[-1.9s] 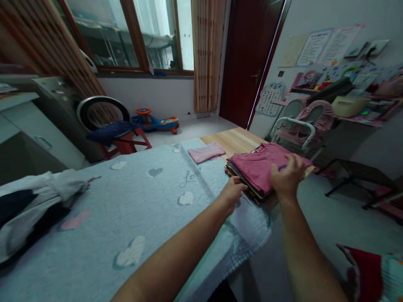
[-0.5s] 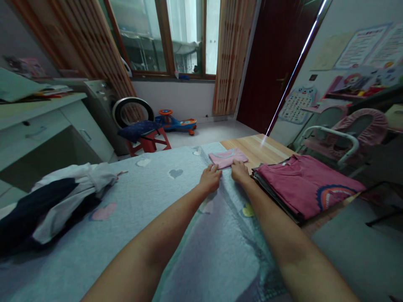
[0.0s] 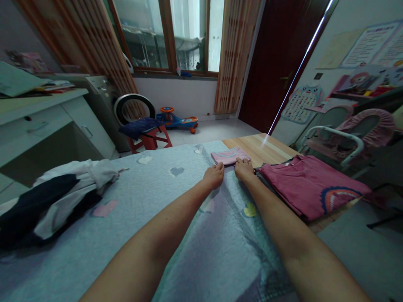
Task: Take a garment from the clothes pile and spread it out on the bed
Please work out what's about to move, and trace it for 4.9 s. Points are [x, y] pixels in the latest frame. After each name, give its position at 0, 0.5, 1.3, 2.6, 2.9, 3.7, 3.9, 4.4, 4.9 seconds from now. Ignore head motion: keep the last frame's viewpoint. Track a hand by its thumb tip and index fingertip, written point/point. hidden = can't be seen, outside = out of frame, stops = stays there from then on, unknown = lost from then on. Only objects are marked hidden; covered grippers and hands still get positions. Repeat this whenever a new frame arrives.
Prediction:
left hand: [220, 175]/[225, 168] [221, 182]/[226, 175] [205, 200]/[209, 190] [162, 225]/[163, 209] [162, 225]/[162, 209] [162, 225]/[161, 209] [161, 225]/[161, 209] [119, 216]/[125, 208] [53, 227]/[14, 227]
right hand: [238, 166]/[234, 165] [238, 173]/[236, 174] [222, 162]/[230, 158] [175, 198]/[181, 185] [175, 197]/[181, 185] stops

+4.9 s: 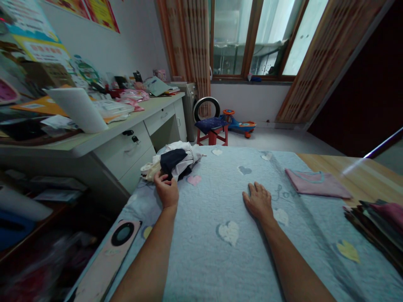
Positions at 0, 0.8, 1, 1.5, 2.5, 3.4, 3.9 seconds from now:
navy and white shirt: [176, 162] [179, 162] [184, 163] [216, 182] [220, 185] [238, 200] [246, 197]
left hand: [173, 179]/[161, 171] [180, 175]/[177, 172] [188, 176]/[186, 173] [232, 212]/[237, 201] [212, 190]/[216, 188] [219, 190]/[220, 190] [203, 185]/[204, 170]
right hand: [246, 193]/[250, 185] [245, 193]/[250, 185] [246, 193]/[250, 185] [245, 192]/[250, 185] [242, 199]/[236, 190] [253, 187]/[247, 189] [266, 182]/[262, 182]

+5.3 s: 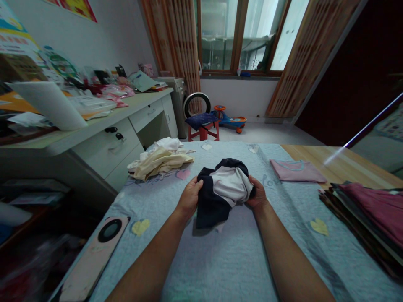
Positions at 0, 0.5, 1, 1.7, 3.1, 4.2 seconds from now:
navy and white shirt: [224, 188] [216, 182] [221, 178] [219, 179] [211, 178] [215, 182]
left hand: [206, 180]/[208, 177] [190, 174]/[190, 164] [210, 192]/[208, 179] [212, 191]/[206, 176] [199, 188]/[197, 175] [199, 191]/[196, 181]
right hand: [246, 176]/[239, 176] [244, 180]/[240, 171] [240, 177]/[248, 167] [239, 179]/[247, 167] [227, 190]/[223, 177] [244, 179]/[242, 173]

